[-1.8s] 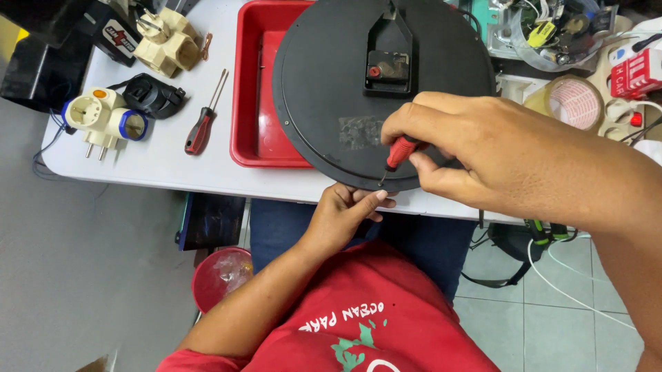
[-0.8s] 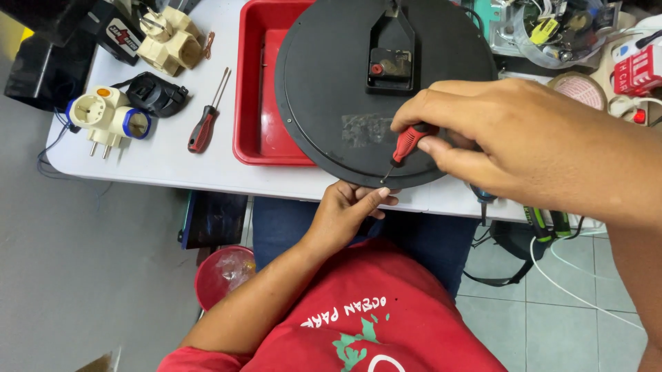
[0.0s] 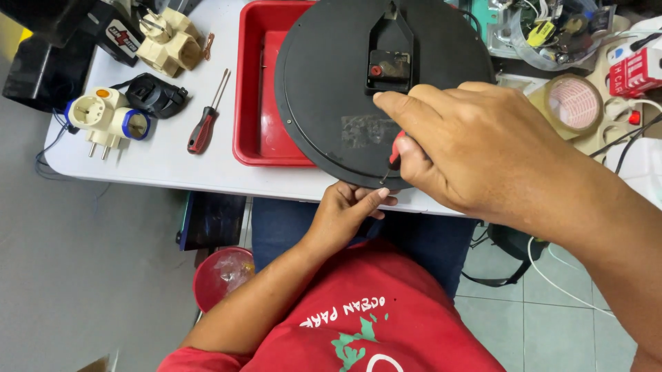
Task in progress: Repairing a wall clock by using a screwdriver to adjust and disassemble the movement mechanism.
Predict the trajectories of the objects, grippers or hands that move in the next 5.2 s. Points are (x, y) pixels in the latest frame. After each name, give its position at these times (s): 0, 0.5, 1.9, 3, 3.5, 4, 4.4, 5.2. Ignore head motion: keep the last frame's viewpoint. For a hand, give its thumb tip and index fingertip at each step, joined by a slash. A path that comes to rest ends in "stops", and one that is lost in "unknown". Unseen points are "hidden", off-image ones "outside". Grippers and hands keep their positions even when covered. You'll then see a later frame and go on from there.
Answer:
red and black screwdriver: (397, 153) (401, 150) (400, 145) (398, 154) (396, 148) (394, 149) (398, 154) (501, 72)
right hand: (401, 141)/(383, 102) (423, 153)/(403, 138) (402, 164)/(435, 146) (399, 165)/(410, 151) (389, 165)/(422, 149) (388, 161)/(417, 146) (405, 165)/(421, 155) (563, 46)/(515, 28)

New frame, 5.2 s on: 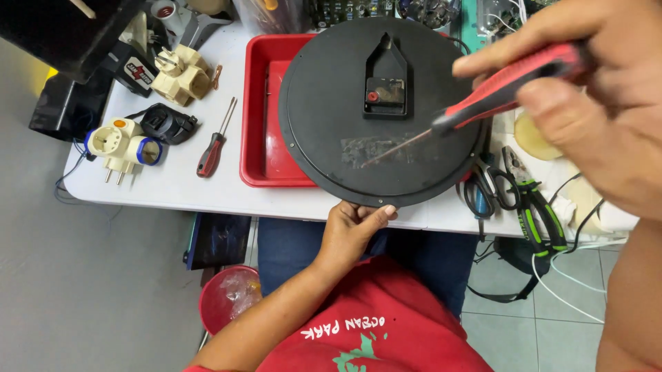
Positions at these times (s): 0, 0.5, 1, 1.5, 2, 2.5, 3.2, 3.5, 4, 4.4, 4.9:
round black wall clock: (385, 111) (383, 114) (383, 115) (383, 114) (394, 105) (422, 204) (431, 214) (385, 117) (361, 105) (366, 108) (371, 116)
red and black screwdriver: (478, 105) (503, 223) (464, 239) (451, 246) (466, 258) (560, 231) (577, 169) (623, 197) (622, 221) (613, 235) (586, 231)
left hand: (392, 209)/(392, 216) (367, 238)/(368, 243) (292, 41)/(290, 50) (309, 37)/(315, 46) (271, 33)/(293, 42) (289, 152)/(291, 187) (317, 265)/(337, 263) (332, 196)/(335, 212) (334, 173)/(350, 161) (345, 176)/(359, 204) (365, 194)/(386, 210)
right hand: (527, 86)/(489, 66) (510, 190)/(493, 198) (461, 199)/(445, 201) (439, 206)/(432, 212) (455, 220)/(449, 222) (551, 197)/(530, 194) (570, 137)/(549, 129) (629, 155)/(597, 143) (631, 181)/(600, 163) (617, 197)/(585, 181) (585, 195)/(552, 185)

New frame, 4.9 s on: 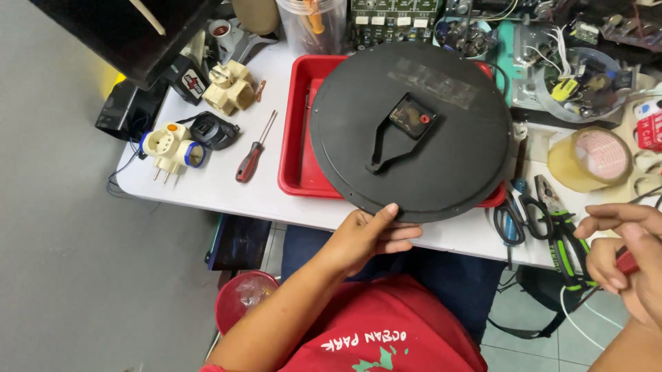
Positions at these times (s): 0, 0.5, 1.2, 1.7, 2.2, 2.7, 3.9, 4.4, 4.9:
red and black screwdriver: (624, 263) (591, 255) (607, 282) (600, 291) (555, 258) (516, 275) (460, 241) stops
small metal screw: hidden hidden hidden hidden (354, 184) (369, 193) (382, 196) (381, 199) (382, 205)
left hand: (397, 206)/(415, 224) (403, 208)/(401, 238) (313, 98)/(315, 103) (313, 95)/(312, 95) (350, 185)/(359, 170) (366, 193)/(371, 190) (377, 194)/(383, 197) (376, 194)/(384, 198) (377, 202)/(381, 206)
right hand: (624, 226)/(589, 214) (587, 218)/(557, 205) (607, 242)/(577, 228) (599, 255)/(572, 235) (569, 248)/(540, 223) (541, 262)/(520, 236) (474, 267)/(492, 245) (469, 266)/(481, 254) (482, 264)/(480, 239)

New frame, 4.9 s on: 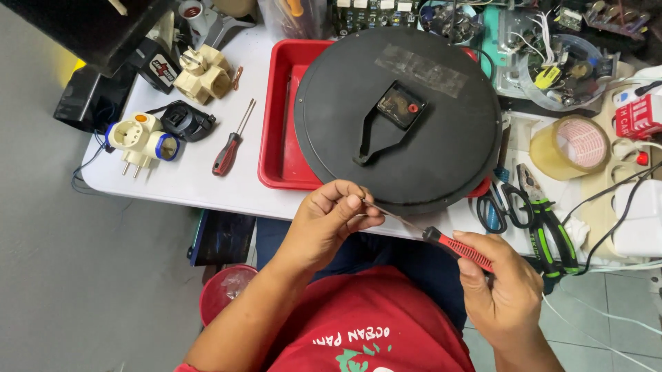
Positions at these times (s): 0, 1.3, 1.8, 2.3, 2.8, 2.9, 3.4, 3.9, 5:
red and black screwdriver: (440, 239) (504, 150) (499, 154) (497, 172) (495, 182) (491, 179) (492, 168) (489, 175) (486, 173)
small metal screw: (364, 202) (455, 196) (449, 195) (446, 197) (459, 196) (456, 197) hidden hidden (449, 198)
left hand: (359, 198)/(364, 201) (450, 200)/(448, 196) (445, 197)/(441, 196) (440, 198)/(441, 191) (415, 213)/(419, 182) (417, 212)/(420, 183) (466, 200)/(462, 179) (468, 197)/(465, 191) (412, 217)/(428, 152)
right hand: (465, 260)/(464, 234) (509, 139)/(510, 122) (506, 142)/(505, 127) (503, 176)/(502, 151) (502, 186)/(489, 158) (493, 186)/(495, 160) (455, 165)/(519, 166) (495, 178)/(528, 161) (480, 160)/(544, 163)

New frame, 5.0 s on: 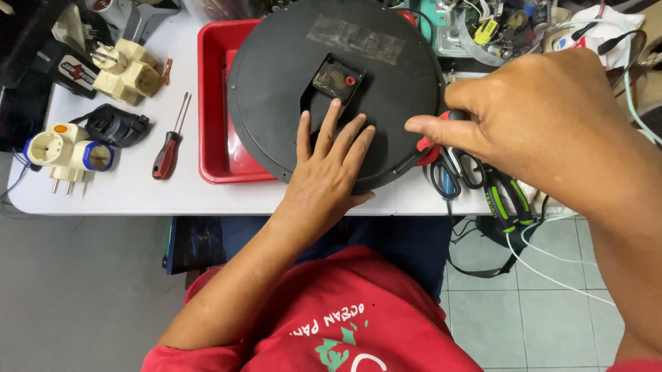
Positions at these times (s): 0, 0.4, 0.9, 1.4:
left hand: (370, 196)/(372, 128) (413, 168)/(411, 160) stops
right hand: (418, 130)/(482, 123) (412, 137)/(472, 130) (430, 138)/(471, 124) (444, 144)/(438, 129)

